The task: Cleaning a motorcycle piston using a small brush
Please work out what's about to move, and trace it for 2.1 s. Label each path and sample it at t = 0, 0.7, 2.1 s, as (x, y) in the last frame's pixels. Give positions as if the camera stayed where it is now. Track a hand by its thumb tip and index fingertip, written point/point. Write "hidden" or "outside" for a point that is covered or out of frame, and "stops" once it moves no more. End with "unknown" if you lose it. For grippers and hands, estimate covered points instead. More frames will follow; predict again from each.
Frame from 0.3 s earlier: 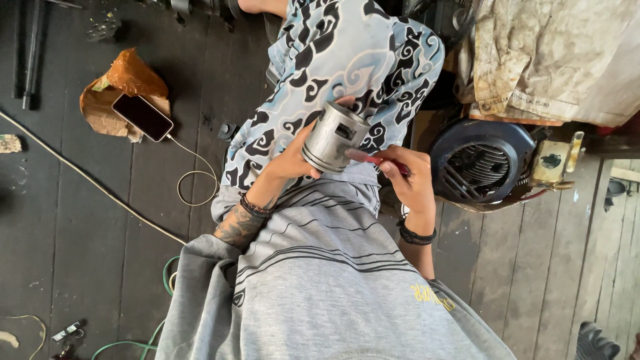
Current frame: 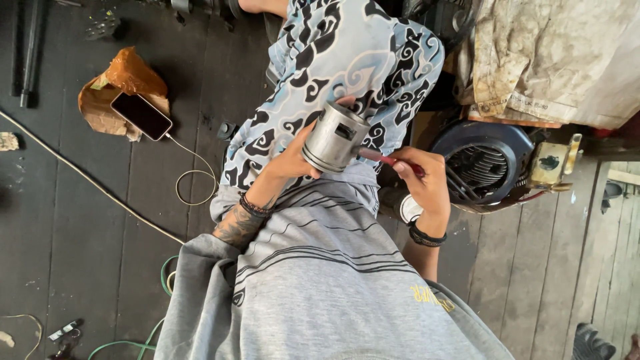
left hand: (319, 186)/(349, 107) (328, 187)/(348, 103) (335, 189)/(347, 101)
right hand: (396, 163)/(388, 163) (387, 168)/(379, 167) (385, 170)/(391, 151)

